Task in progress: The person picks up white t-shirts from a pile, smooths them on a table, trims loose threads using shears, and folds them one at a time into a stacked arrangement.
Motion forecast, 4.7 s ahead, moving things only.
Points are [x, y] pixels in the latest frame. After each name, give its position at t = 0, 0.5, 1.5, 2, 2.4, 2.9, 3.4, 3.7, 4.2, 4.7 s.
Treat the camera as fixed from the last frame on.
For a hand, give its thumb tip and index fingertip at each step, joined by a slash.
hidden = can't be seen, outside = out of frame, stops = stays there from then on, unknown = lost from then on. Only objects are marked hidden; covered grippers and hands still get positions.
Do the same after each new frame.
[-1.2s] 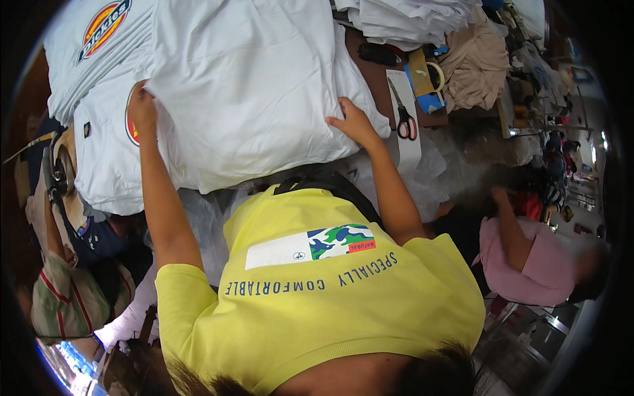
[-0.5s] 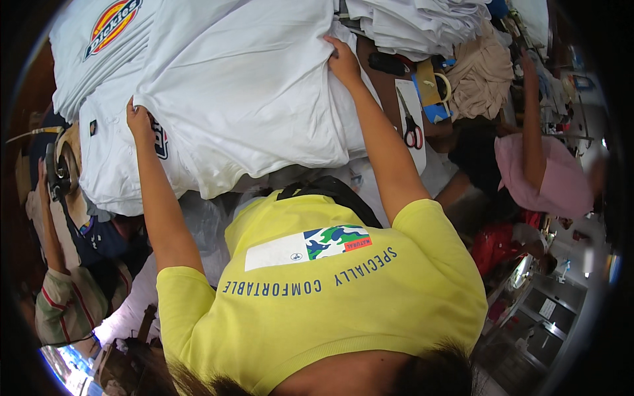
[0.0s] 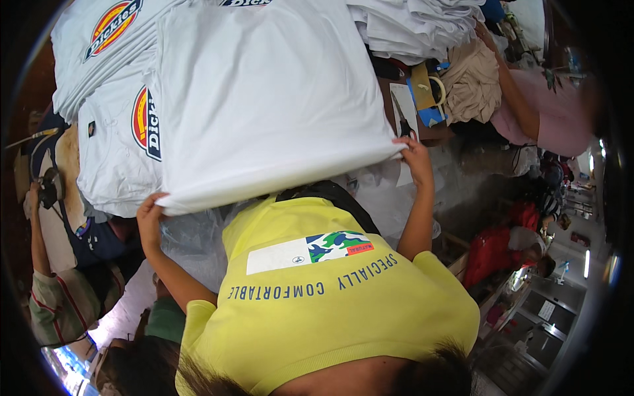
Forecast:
white Dickies logo t-shirt: [272, 109] [274, 135] [279, 185] [263, 133] [259, 116] [290, 206] [254, 18] [267, 105] [276, 141] [272, 129]
left hand: [159, 200]/[164, 192] [193, 245]/[197, 238] [126, 285]/[122, 280] [104, 147]/[116, 135] [137, 141]/[145, 134] unknown
right hand: [401, 147]/[394, 139] [396, 184]/[392, 181] [457, 192]/[461, 185] [413, 87]/[403, 85] [393, 97]/[387, 93] [540, 149]/[547, 106] outside [447, 114]/[451, 93] [391, 165]/[392, 162] [309, 107]/[314, 84]

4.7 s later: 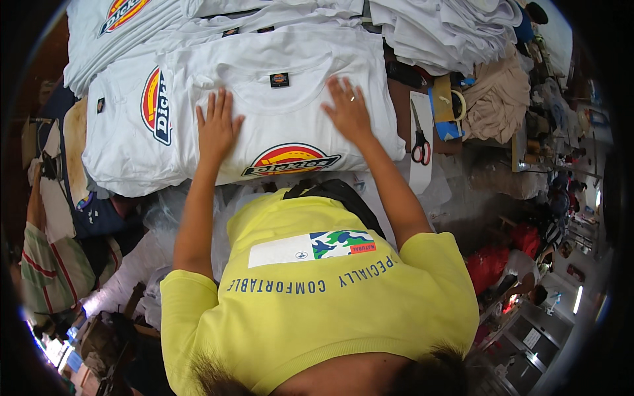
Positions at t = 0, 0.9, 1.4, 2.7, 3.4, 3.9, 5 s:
white Dickies logo t-shirt: [283, 124] [280, 118] [283, 121] [288, 118] [281, 131] [142, 184] [132, 20]
left hand: [237, 114]/[228, 93] [225, 60]/[223, 55] [257, 103]/[245, 75] [201, 182]/[194, 177] [173, 195]/[178, 192] [21, 239]/[17, 215] [96, 90]/[91, 88]
right hand: [324, 105]/[331, 82] [328, 55]/[332, 48] [312, 84]/[312, 61] [379, 170]/[382, 163] [421, 158]/[427, 155] [534, 52]/[528, 28] [273, 15]/[273, 9]

